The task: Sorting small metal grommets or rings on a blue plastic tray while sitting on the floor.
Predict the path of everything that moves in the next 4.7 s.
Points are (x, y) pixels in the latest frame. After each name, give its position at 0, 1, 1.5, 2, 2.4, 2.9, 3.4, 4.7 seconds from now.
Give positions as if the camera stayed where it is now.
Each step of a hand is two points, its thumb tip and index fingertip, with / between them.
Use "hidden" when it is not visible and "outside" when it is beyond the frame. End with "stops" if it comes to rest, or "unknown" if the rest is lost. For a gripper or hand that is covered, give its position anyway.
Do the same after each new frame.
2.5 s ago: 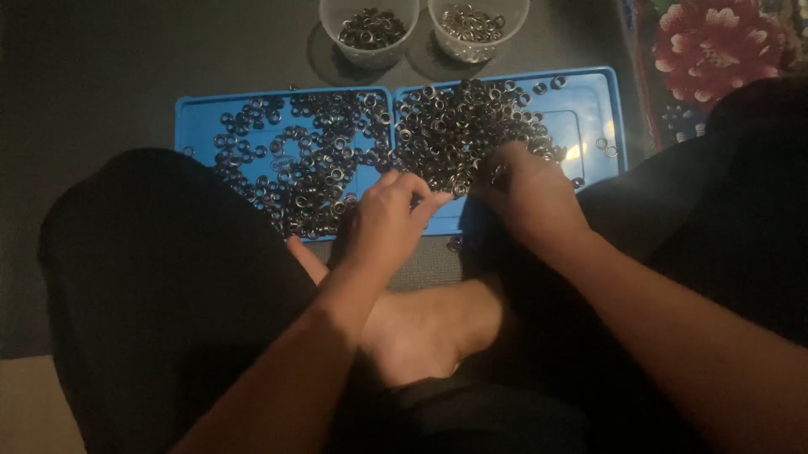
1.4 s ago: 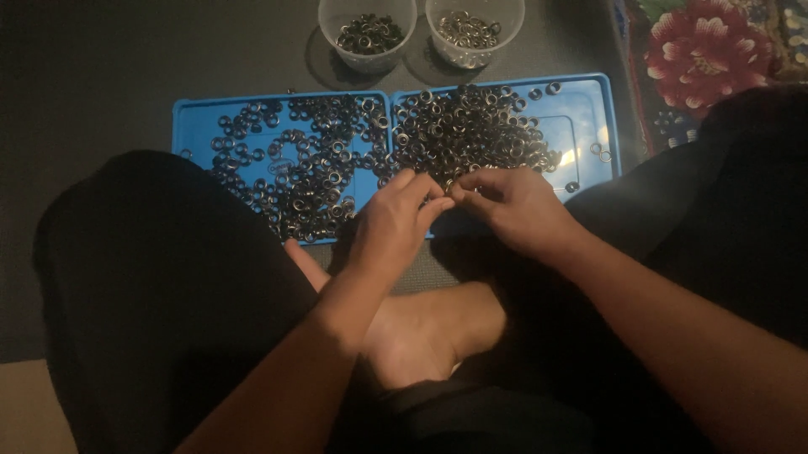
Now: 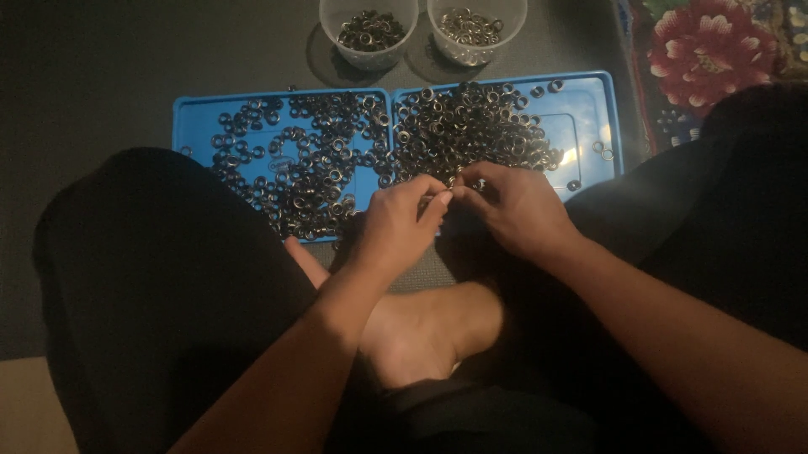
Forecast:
left hand: (442, 198)/(444, 201) (411, 189)/(418, 196) (439, 183)/(420, 196) (422, 177)/(426, 185) (453, 187)/(447, 178) (441, 182)/(437, 183) (459, 198)/(455, 180) (450, 190)/(443, 179)
right hand: (463, 188)/(463, 185) (480, 172)/(480, 179) (488, 161)/(508, 182) (492, 188)/(491, 181) (478, 182)/(482, 166) (507, 165)/(511, 155) (481, 180)/(483, 174) (476, 182)/(477, 172)

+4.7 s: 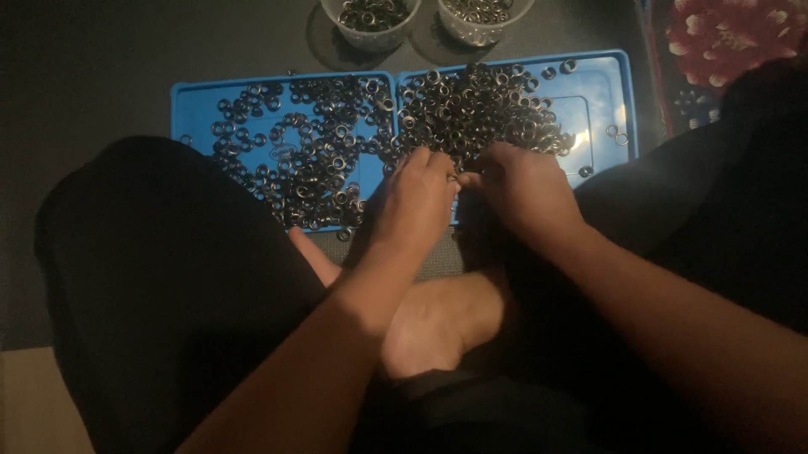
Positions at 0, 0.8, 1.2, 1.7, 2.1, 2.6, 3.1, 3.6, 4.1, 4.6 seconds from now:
handful of metal grommets: (452, 178) (411, 182) (420, 181) (458, 174) (449, 177) (437, 182) (425, 186) (411, 191) (421, 190) (420, 191)
left hand: (453, 188)/(446, 177) (419, 172)/(423, 164) (445, 168)/(430, 180) (452, 180)/(447, 177) (450, 183)/(439, 175) (454, 198)/(437, 194) (443, 181)/(426, 185) (434, 185)/(420, 185) (438, 186)/(433, 185) (433, 183)/(430, 184)
right hand: (480, 179)/(481, 169) (499, 161)/(506, 146) (479, 189)/(492, 174) (488, 159)/(501, 162) (489, 162)/(491, 162) (474, 187)/(475, 176) (491, 181)/(491, 167) (466, 179)/(474, 171) (465, 190)/(473, 174) (461, 181)/(459, 175)

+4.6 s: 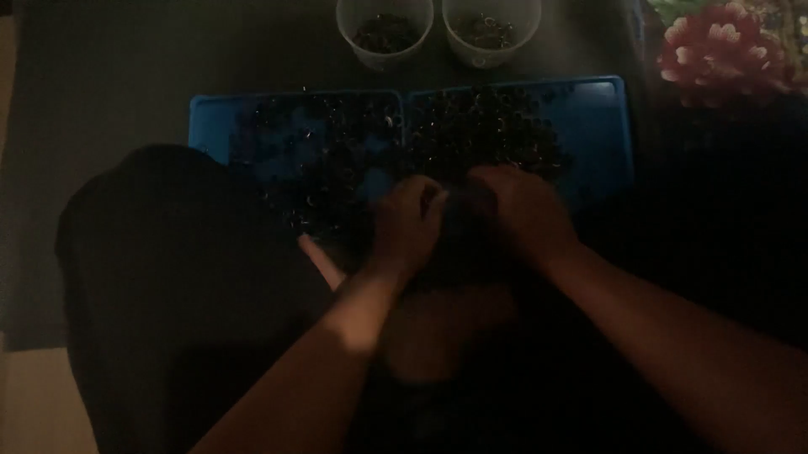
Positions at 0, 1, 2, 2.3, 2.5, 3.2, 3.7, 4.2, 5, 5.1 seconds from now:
handful of metal grommets: (428, 201) (424, 203) (424, 200) (425, 197) (419, 195) hidden hidden (412, 190) (450, 153) hidden
small silver ring: hidden hidden hidden hidden hidden hidden hidden hidden (477, 144) (478, 118)
left hand: (441, 193)/(438, 194) (439, 198)/(437, 199) (439, 198)/(438, 200) (437, 195)/(439, 197) (432, 187)/(438, 193) (436, 188)/(443, 194) (428, 186)/(435, 193) (428, 186)/(433, 184) (469, 150)/(470, 141) (465, 124)/(470, 114)
right hand: (469, 192)/(467, 185) (484, 198)/(492, 183) (496, 197)/(499, 197) (502, 201)/(499, 198) (503, 202)/(501, 199) (502, 194)/(499, 186) (503, 196)/(504, 203) (505, 165)/(499, 178) (484, 159)/(483, 154) (484, 140)/(486, 130)

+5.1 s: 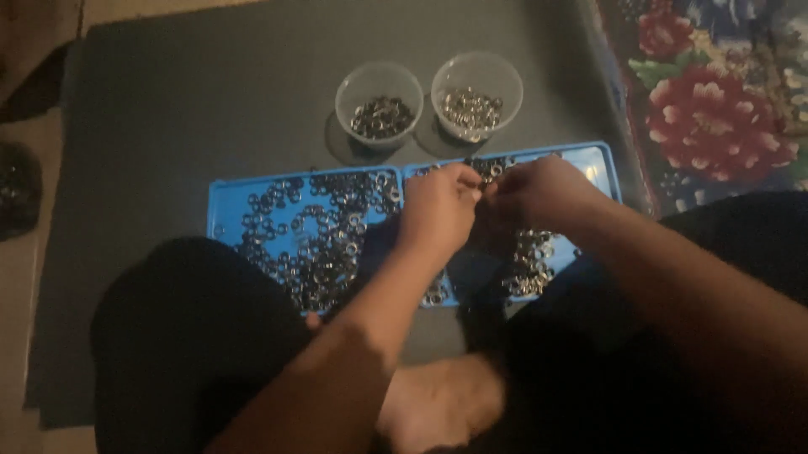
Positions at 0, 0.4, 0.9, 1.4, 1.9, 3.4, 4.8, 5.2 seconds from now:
small silver ring: (484, 188) (488, 110) (484, 98) hidden hidden hidden hidden hidden
left hand: (472, 194)/(476, 184) (468, 107)/(474, 102) (471, 102)/(478, 94) (446, 196)/(451, 185) (452, 283)/(453, 266) (465, 291)/(456, 261) (442, 268)/(441, 255) (459, 287)/(461, 274)
right hand: (490, 208)/(492, 198) (494, 130)/(500, 113) (504, 107)/(493, 93) (501, 135)/(482, 129) (500, 282)/(484, 258) (502, 275)/(501, 260) (510, 271)/(502, 262) (511, 263)/(503, 262)

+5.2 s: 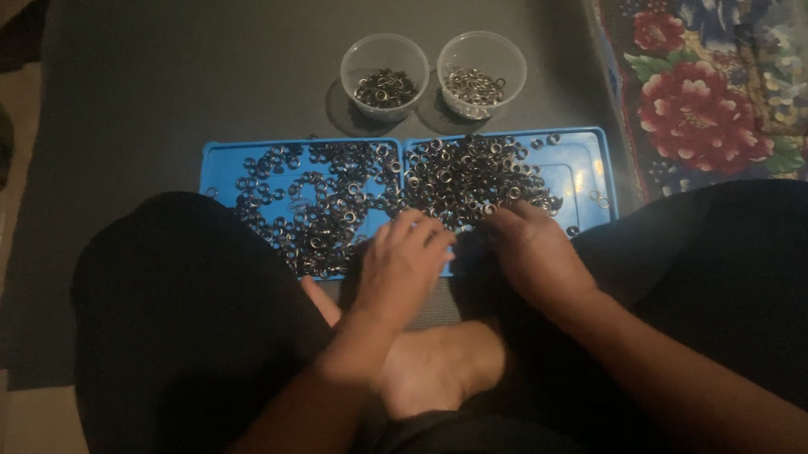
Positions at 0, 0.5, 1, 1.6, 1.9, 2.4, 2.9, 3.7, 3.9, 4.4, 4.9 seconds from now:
left hand: (447, 253)/(450, 240) (444, 246)/(446, 240) (443, 239)/(447, 225) (450, 256)/(444, 252) (448, 250)/(447, 246) (448, 255)/(453, 237) (449, 252)/(450, 232) (455, 246)/(457, 226) (453, 248)/(459, 223) (459, 249)/(449, 241) (461, 255)/(465, 232)
right hand: (499, 230)/(491, 229) (492, 248)/(495, 249) (495, 245)/(500, 234) (485, 251)/(489, 247) (483, 259)/(487, 255) (488, 242)/(491, 245) (480, 245)/(480, 237) (475, 248)/(478, 238) (471, 245)/(475, 239) (469, 239)/(465, 240) (466, 248)/(466, 240)

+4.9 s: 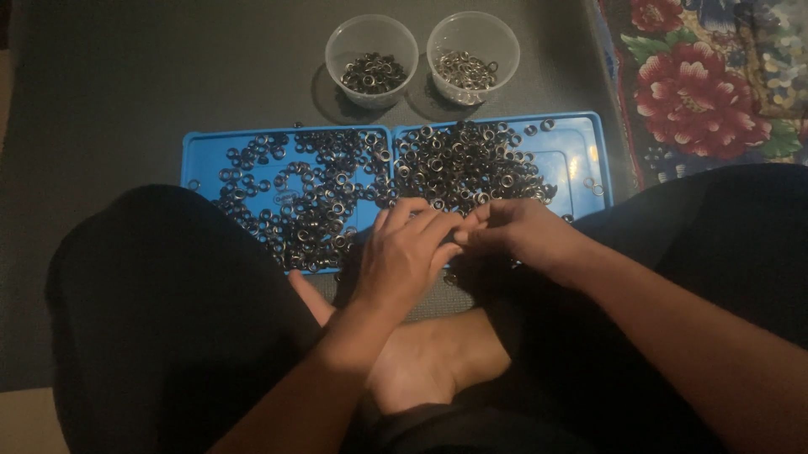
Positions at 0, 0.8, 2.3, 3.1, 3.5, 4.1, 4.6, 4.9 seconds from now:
shiny metal grommet: (457, 231) (470, 218) hidden hidden hidden hidden hidden hidden
left hand: (457, 248)/(461, 225) (449, 232)/(451, 224) (381, 217)/(376, 208) (385, 211)/(380, 192) (376, 211)/(369, 209) (369, 206)/(368, 202) (350, 208)/(358, 198) (376, 218)/(372, 209)
right hand: (462, 241)/(462, 233) (482, 219)/(471, 209) (491, 223)/(486, 207) (493, 215)/(482, 197) (497, 214)/(494, 211) (493, 187)/(496, 188) (494, 195)/(494, 181) (491, 189)/(498, 203)

